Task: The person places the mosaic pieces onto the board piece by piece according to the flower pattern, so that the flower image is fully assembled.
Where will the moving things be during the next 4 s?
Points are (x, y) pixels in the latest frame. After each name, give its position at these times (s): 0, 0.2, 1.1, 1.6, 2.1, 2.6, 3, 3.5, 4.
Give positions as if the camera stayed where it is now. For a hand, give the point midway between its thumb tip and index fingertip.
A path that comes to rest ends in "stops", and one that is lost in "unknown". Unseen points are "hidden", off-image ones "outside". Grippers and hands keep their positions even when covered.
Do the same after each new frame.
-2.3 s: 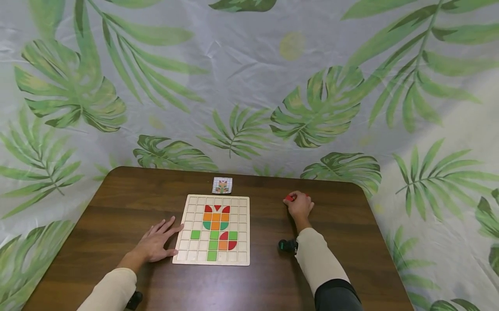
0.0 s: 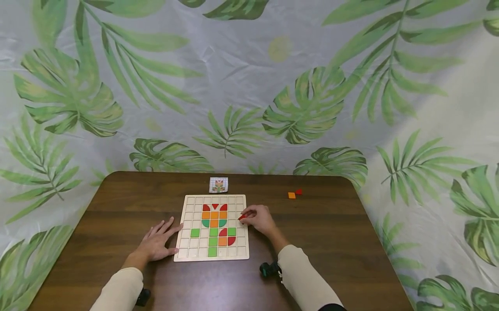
red quarter-circle mosaic piece: (244, 216) (238, 218) (214, 223) (206, 227) (205, 231) stops
right hand: (244, 217) (239, 217) (217, 223) (210, 225) (206, 227) (205, 230) (205, 231) (207, 230) (239, 213)

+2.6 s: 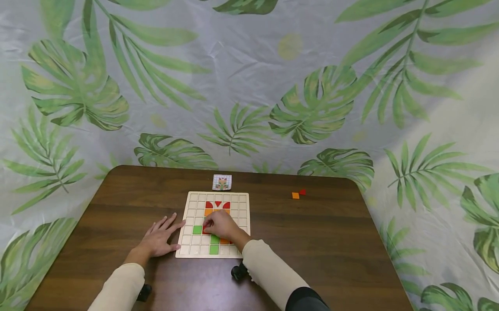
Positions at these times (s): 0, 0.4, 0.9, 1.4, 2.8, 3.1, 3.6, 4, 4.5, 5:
orange square mosaic piece: (296, 195) (296, 195) (296, 195) (296, 195) (296, 197) (296, 199) (296, 204) (295, 210) (291, 213) (274, 216)
right hand: (208, 228) (207, 228) (209, 227) (242, 212) (295, 196) (296, 198) (297, 204) (295, 209) (291, 213) (276, 215)

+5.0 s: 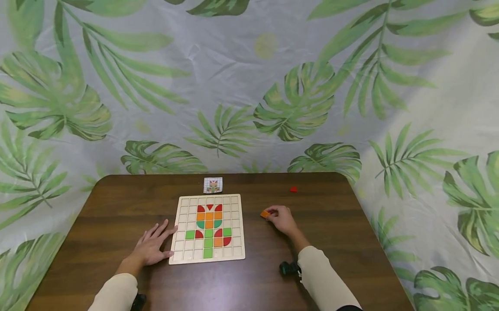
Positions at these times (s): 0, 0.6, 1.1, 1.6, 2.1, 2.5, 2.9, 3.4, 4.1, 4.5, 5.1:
orange square mosaic piece: (265, 214) (241, 217) (225, 219) (209, 225) (200, 235) (199, 240) stops
right hand: (268, 213) (245, 216) (228, 218) (213, 223) (204, 232) (204, 237) (203, 241) (203, 242) (229, 221) (262, 202) (293, 189)

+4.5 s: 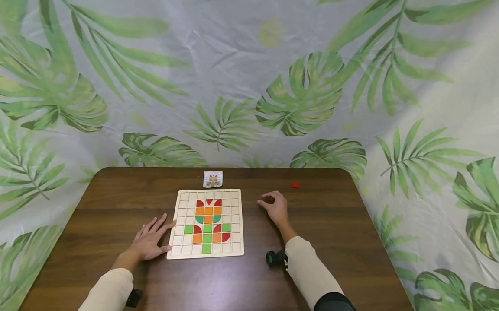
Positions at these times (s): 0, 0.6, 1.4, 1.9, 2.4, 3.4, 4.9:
red quarter-circle mosaic piece: (296, 185) (296, 185) (296, 186) (292, 192) (280, 201) (223, 217) (187, 239)
right hand: (263, 198) (295, 186) (297, 184) (291, 191) (281, 200) (228, 214) (191, 234)

